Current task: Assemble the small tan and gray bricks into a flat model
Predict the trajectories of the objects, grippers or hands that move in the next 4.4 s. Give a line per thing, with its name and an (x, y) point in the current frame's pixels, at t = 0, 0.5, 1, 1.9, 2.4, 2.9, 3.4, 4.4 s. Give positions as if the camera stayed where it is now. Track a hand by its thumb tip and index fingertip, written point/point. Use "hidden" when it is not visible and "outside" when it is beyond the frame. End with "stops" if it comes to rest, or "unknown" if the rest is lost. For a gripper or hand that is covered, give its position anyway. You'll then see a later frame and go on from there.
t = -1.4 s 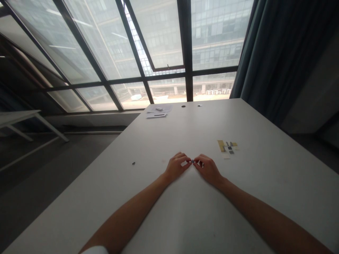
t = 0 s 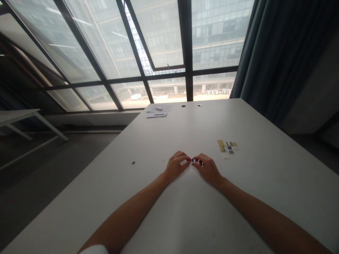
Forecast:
small dark gray brick: (192, 160) (192, 161) (192, 161) (194, 153) (240, 135) (232, 155) (232, 156) hidden
right hand: (194, 163)/(193, 161) (194, 163)/(193, 161) (194, 162)/(192, 161) (196, 155)/(195, 154) (240, 137)/(240, 136) (234, 157)/(232, 156) (234, 157)/(233, 156) (219, 154)/(215, 153)

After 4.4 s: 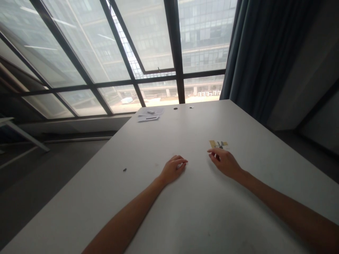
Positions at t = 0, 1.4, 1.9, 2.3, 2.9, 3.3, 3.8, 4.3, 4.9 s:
small dark gray brick: (124, 170) hidden (125, 170) (148, 157) (186, 163) stops
left hand: (185, 164)/(189, 164) (148, 157)/(147, 155) (126, 174)/(125, 172) (147, 161)/(148, 159) (184, 165)/(184, 165) (185, 164)/(185, 165) (187, 163)/(188, 160) stops
right hand: (211, 155)/(208, 154) (188, 167)/(188, 170) (188, 166)/(188, 170) (187, 165)/(186, 169) (188, 164)/(186, 166) (188, 162)/(187, 165) (189, 159)/(189, 163) stops

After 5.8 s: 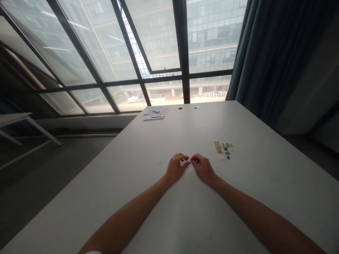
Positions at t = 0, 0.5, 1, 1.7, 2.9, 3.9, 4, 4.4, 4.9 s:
small dark gray brick: (190, 161) (190, 160) (190, 160) (190, 160) (231, 157) stops
right hand: (192, 161)/(191, 162) (193, 161)/(191, 161) (193, 161)/(191, 161) (193, 161)/(191, 161) (235, 157)/(233, 158) (234, 157)/(231, 157) (234, 157)/(231, 157) (235, 153)/(232, 154) (201, 158)/(195, 152)

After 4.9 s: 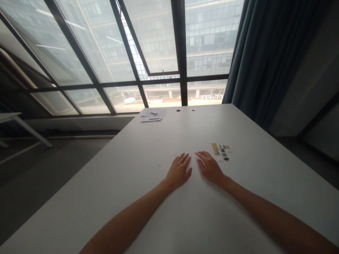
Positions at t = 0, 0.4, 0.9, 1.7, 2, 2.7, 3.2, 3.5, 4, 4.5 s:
bunch of tan, gray and white bricks: (221, 150) (221, 150) (221, 150) (221, 150) (221, 150) (221, 150) (221, 150) (221, 151) (197, 151) (179, 155)
right hand: (200, 160)/(193, 154) (193, 168)/(190, 159) (193, 168)/(190, 160) (193, 168)/(191, 160) (193, 168)/(190, 160) (193, 167)/(191, 159) (206, 151)/(203, 146) (225, 141)/(223, 141) (195, 152)/(197, 147) (184, 138)/(180, 140)

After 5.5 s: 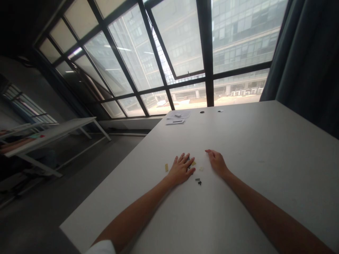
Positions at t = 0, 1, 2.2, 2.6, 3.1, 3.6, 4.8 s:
bunch of tan, gray and white bricks: (185, 169) (172, 166) (169, 159) (168, 160) (171, 159) stops
left hand: (195, 169)/(194, 158) (178, 178)/(173, 159) (173, 153)/(169, 144) (189, 157)/(184, 149) (175, 160)/(171, 151) (169, 158)/(167, 150) (166, 162)/(166, 155)
right hand: (209, 150)/(205, 151) (175, 160)/(171, 154) (204, 155)/(202, 154) (204, 156)/(202, 156) (203, 157)/(203, 158) (204, 157)/(203, 159) (203, 158)/(203, 160)

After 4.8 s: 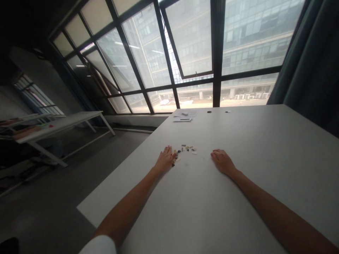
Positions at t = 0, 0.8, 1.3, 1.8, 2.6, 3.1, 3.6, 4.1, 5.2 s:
bunch of tan, gray and white bricks: (179, 153) (185, 153) (187, 153) (183, 152) (180, 152) stops
left hand: (175, 156)/(175, 150) (187, 165)/(188, 155) (182, 166)/(182, 156) (187, 160)/(180, 148) (193, 155)/(193, 147) (198, 154)/(194, 145) (219, 165)/(219, 156) stops
right hand: (212, 154)/(211, 157) (212, 154)/(211, 157) (199, 165)/(198, 155) (189, 150)/(190, 143) (215, 144)/(212, 142) (231, 149)/(227, 147) (231, 162)/(231, 156) stops

